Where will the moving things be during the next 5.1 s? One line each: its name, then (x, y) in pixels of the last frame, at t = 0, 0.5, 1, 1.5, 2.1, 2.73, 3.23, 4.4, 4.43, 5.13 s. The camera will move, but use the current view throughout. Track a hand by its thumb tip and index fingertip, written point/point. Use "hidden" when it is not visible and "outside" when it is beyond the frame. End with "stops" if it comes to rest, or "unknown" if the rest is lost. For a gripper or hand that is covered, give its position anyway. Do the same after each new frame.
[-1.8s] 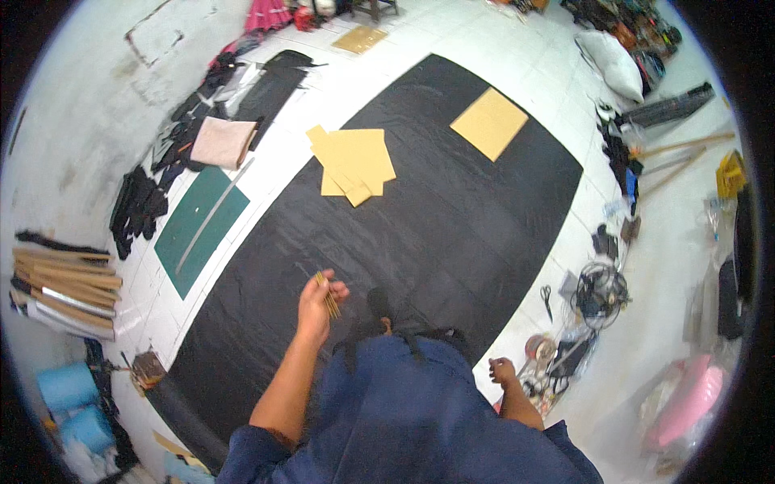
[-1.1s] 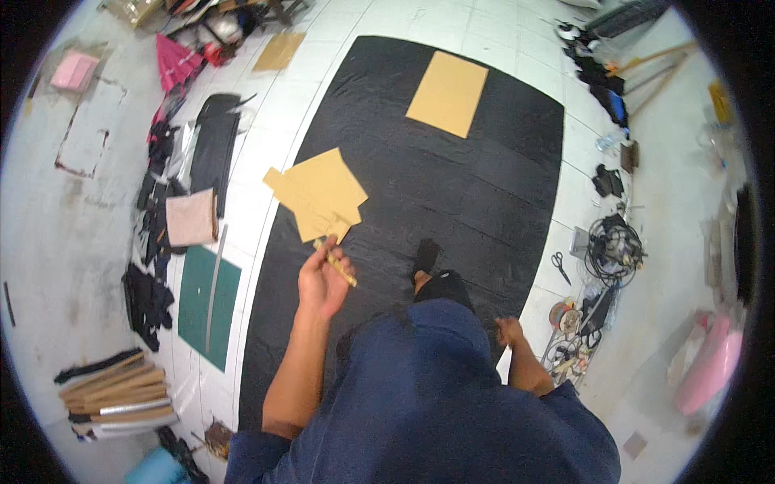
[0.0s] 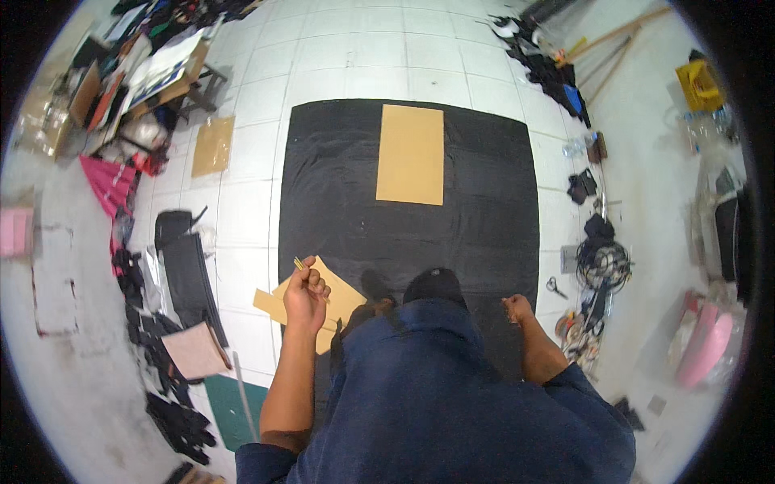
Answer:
bunch of gold pen refills: (303, 269) (334, 173) (298, 116) (283, 80) (322, 57) hidden hidden (390, 103) (391, 105) (396, 106)
left hand: (306, 269)/(314, 259) (329, 156)/(342, 157) (300, 105)/(304, 113) (283, 73)/(293, 78) (321, 56)/(323, 62) (308, 94)/(306, 93) (298, 96)/(299, 98) (395, 101)/(398, 105) (396, 103)/(398, 107) (399, 109)/(401, 111)
right hand: (501, 300)/(506, 306) (450, 279)/(455, 284) (467, 164)/(469, 173) (433, 216)/(435, 227) (382, 168)/(385, 179) (374, 187)/(377, 199) (315, 128)/(325, 134) (396, 119)/(399, 119) (395, 120)/(398, 120) (386, 109)/(392, 108)

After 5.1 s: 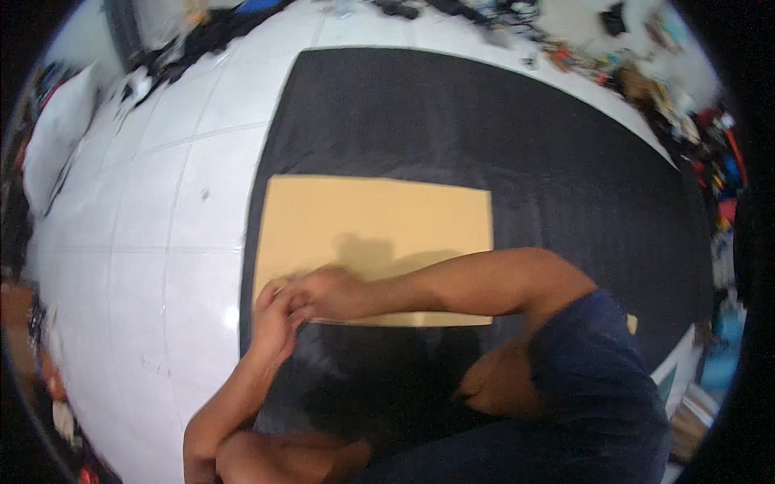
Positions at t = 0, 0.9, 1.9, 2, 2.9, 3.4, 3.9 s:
large tan rectangular pattern sheet: (378, 246) (378, 246) (378, 246) (378, 246) (370, 240) (362, 243) (357, 244)
bunch of gold pen refills: (283, 292) (276, 292) (321, 318) (318, 320) (281, 345) stops
single gold pen refill: hidden hidden (326, 240) (308, 249) (265, 286) (267, 275) (269, 266)
left hand: (291, 285)/(294, 279) (280, 289)/(284, 285) (318, 322)/(317, 320) (321, 322)/(315, 316) (313, 320)/(277, 305) stops
right hand: (296, 321)/(290, 302) (292, 306)/(303, 303) (322, 256)/(324, 250) (307, 262)/(310, 255) (260, 289)/(261, 285) (261, 277)/(264, 274) (263, 267)/(267, 264)

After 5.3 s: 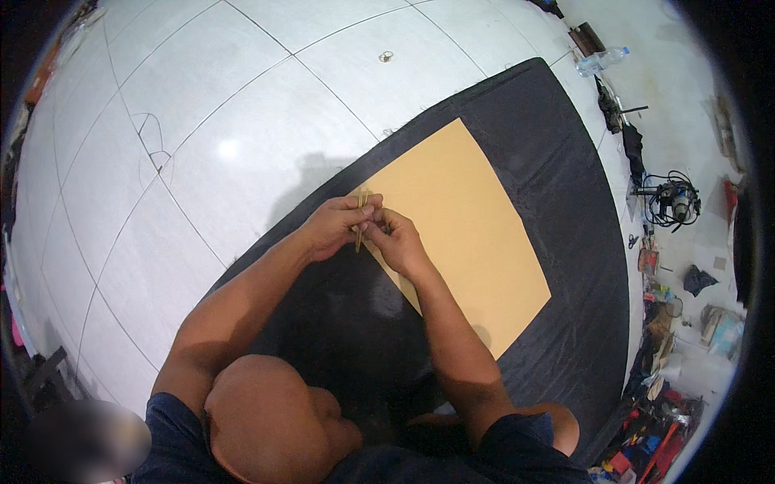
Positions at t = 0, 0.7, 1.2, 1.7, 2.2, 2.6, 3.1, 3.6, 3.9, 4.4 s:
bunch of gold pen refills: (361, 220) (328, 231) (308, 237) (308, 238) (330, 228) (350, 219) hidden hidden hidden hidden
single gold pen refill: hidden (387, 181) (371, 188) (400, 167) (434, 151) (421, 170) (406, 193) (388, 176) (407, 165) (381, 187)
left hand: (371, 204)/(382, 204) (363, 237)/(349, 201) (363, 235)/(350, 207) (361, 235)/(350, 204) (360, 231)/(350, 202) (364, 195)/(371, 191) (353, 211)/(352, 189) (365, 243)/(354, 208) (362, 241)/(353, 207) (358, 240)/(352, 207)
right hand: (365, 223)/(364, 222) (378, 181)/(381, 175) (372, 183)/(373, 178) (384, 169)/(388, 166) (428, 150)/(421, 151) (390, 211)/(377, 206) (391, 194)/(387, 192) (376, 175)/(375, 173) (394, 166)/(396, 161) (374, 184)/(371, 182)

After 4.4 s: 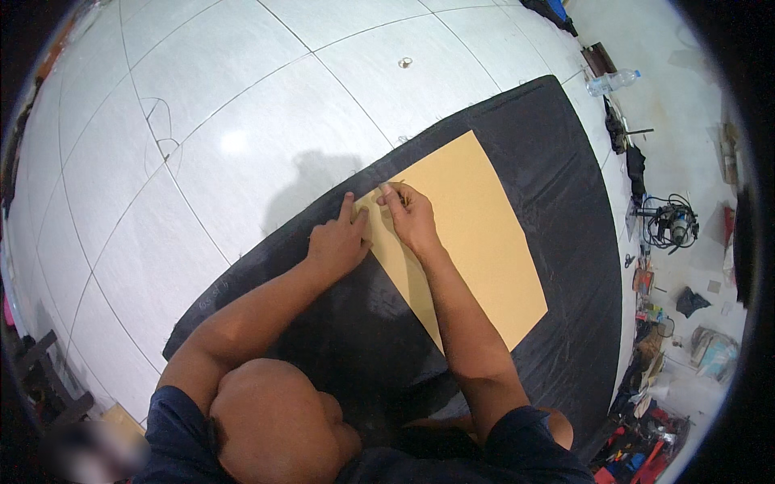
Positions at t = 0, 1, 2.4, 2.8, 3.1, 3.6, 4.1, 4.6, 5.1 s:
single gold pen refill: (394, 194) (414, 179) (440, 224) (423, 202) (409, 184) (389, 190) (406, 180) (397, 183) (410, 171)
left hand: (366, 245)/(361, 211) (367, 245)/(363, 210) (367, 215)/(361, 205) (375, 227)/(371, 207) (373, 237)/(369, 211) (376, 248)/(363, 206) stops
right hand: (387, 190)/(383, 188) (403, 179)/(401, 176) (432, 211)/(419, 201) (376, 215)/(370, 214) (406, 186)/(399, 183) (387, 189)/(386, 184) (396, 180)/(396, 177) (397, 175)/(395, 174) (396, 171)/(396, 171)

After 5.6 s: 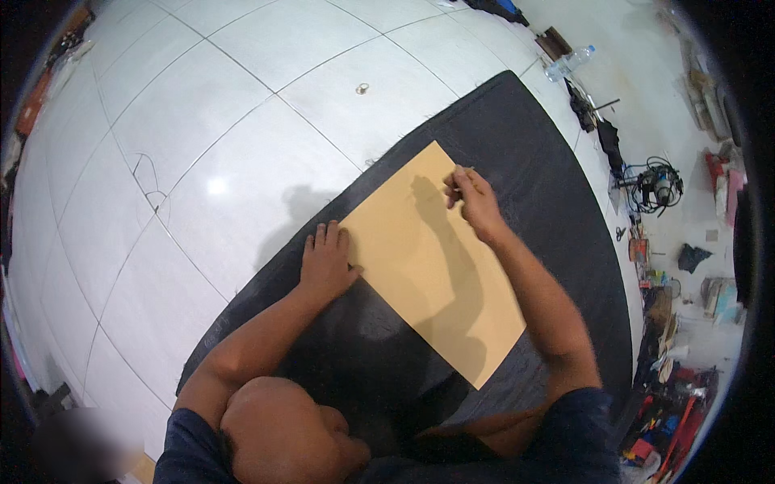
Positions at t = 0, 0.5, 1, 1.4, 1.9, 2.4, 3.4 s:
single gold pen refill: (461, 175) (405, 212) (326, 246) (342, 236) (359, 222) (350, 233) (383, 230)
left hand: (359, 269)/(343, 229) (344, 264)/(329, 232) (314, 264)/(300, 232) (316, 264)/(301, 231) (317, 263)/(302, 231) (317, 262)/(302, 231) (317, 249)/(305, 230)
right hand: (458, 171)/(447, 183) (398, 217)/(397, 218) (323, 246)/(323, 239) (335, 237)/(335, 229) (350, 225)/(350, 217) (344, 235)/(346, 226) (404, 223)/(385, 224)

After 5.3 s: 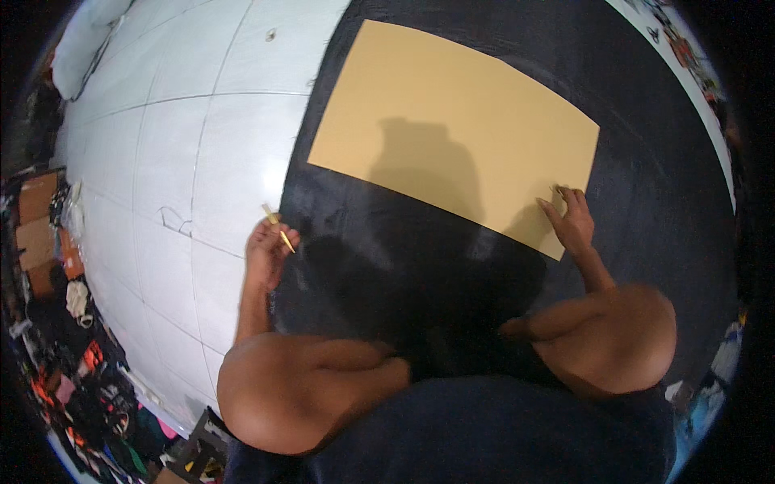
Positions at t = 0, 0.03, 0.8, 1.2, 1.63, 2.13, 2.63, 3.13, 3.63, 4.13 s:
large tan rectangular pattern sheet: (460, 128) (463, 130) (479, 120) (490, 104) (516, 94) (522, 82) (511, 80) stops
bunch of gold pen refills: (280, 229) (277, 222) (359, 173) (367, 142) (370, 116) (272, 85) (411, 120) (412, 115) stops
single gold pen refill: (562, 188) (569, 189) (584, 196) (601, 173) (622, 161) (634, 176) (624, 171) stops
left hand: (278, 221)/(282, 216) (275, 217)/(279, 212) (363, 183)/(359, 151) (376, 154)/(370, 125) (371, 117)/(367, 109) (283, 81)/(280, 81) (425, 128)/(399, 112) (429, 115)/(394, 95) stops
right hand: (546, 206)/(559, 190) (545, 207)/(561, 189) (567, 194)/(579, 200) (580, 170)/(586, 175) (606, 150)/(604, 154) (622, 165)/(619, 165) (611, 163)/(610, 164) stops

